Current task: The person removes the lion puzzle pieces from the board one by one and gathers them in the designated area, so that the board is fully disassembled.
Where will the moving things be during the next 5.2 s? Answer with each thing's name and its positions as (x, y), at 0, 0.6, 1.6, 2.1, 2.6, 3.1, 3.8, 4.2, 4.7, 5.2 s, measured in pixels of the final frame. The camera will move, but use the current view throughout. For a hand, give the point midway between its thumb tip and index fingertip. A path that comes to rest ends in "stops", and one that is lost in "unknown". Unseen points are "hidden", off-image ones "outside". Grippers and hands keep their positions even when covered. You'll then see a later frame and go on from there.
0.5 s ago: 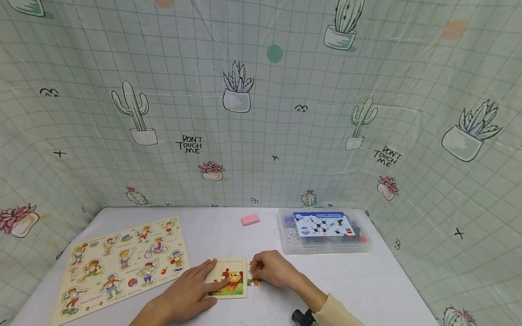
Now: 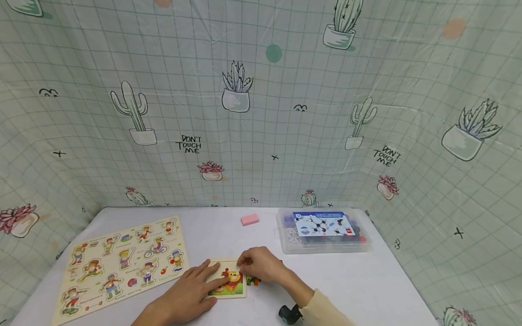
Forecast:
red-orange lion mane jigsaw piece: (226, 276) (226, 276) (226, 276) (225, 275) (226, 275) (242, 269) (266, 281) stops
right hand: (242, 267) (231, 270) (230, 272) (230, 267) (230, 267) (245, 258) (267, 270) stops

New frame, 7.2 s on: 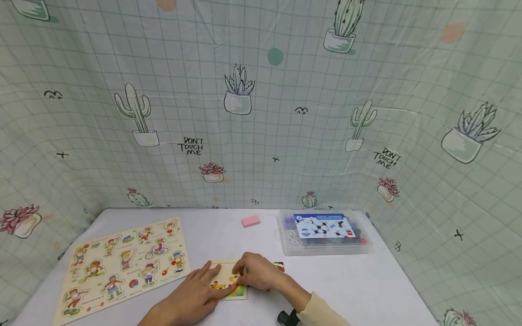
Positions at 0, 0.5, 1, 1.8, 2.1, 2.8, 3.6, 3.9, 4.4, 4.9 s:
yellow lion face jigsaw piece: (235, 279) (235, 279) (235, 278) (257, 274) (272, 275) (279, 281) stops
right hand: (238, 276) (238, 274) (238, 273) (261, 267) (274, 270) (281, 274) (280, 275) stops

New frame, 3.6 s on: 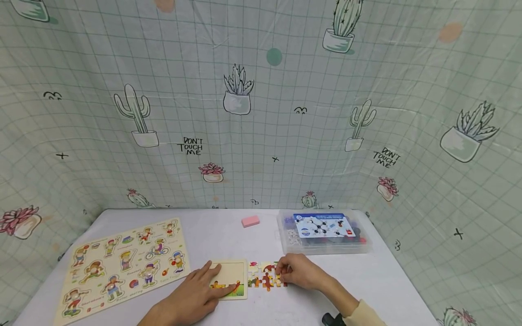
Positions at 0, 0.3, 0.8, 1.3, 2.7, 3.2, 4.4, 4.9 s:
right hand: (280, 275) (280, 275) (279, 278) (279, 278) (236, 273) (223, 282) stops

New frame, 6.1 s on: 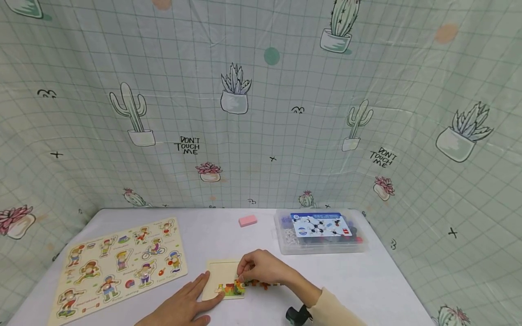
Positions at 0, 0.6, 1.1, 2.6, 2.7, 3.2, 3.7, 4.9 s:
green-orange corner jigsaw piece: (239, 286) (252, 297) stops
left hand: (223, 303) (222, 303) (222, 302) (223, 302) (223, 302) (226, 303) (236, 301) (236, 302)
right hand: (241, 276) (255, 286) (253, 288) (252, 288) (251, 287) (244, 282) (231, 281) (225, 285)

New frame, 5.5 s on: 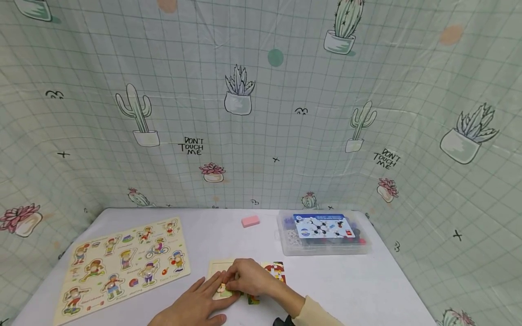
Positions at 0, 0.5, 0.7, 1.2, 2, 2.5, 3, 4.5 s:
lion legs edge jigsaw piece: (226, 291) (225, 290) (226, 290) (236, 285) (261, 285) (270, 293) stops
right hand: (228, 284) (229, 285) (229, 285) (240, 279) (264, 279) (274, 287) (274, 289) (272, 290)

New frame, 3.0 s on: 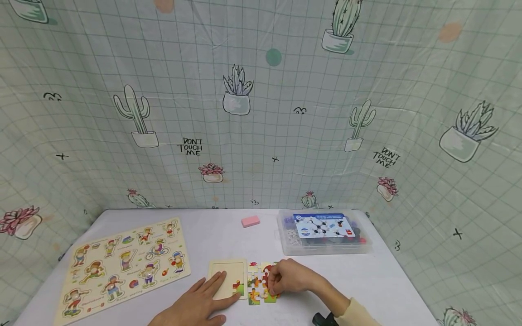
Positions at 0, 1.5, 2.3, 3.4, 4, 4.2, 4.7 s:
green-red corner jigsaw piece: (239, 289) (239, 289) (239, 289) (238, 290) (238, 290) (240, 288) (272, 290)
right hand: (274, 289) (272, 290) (258, 280) (242, 283) (241, 280) (243, 278) (273, 281)

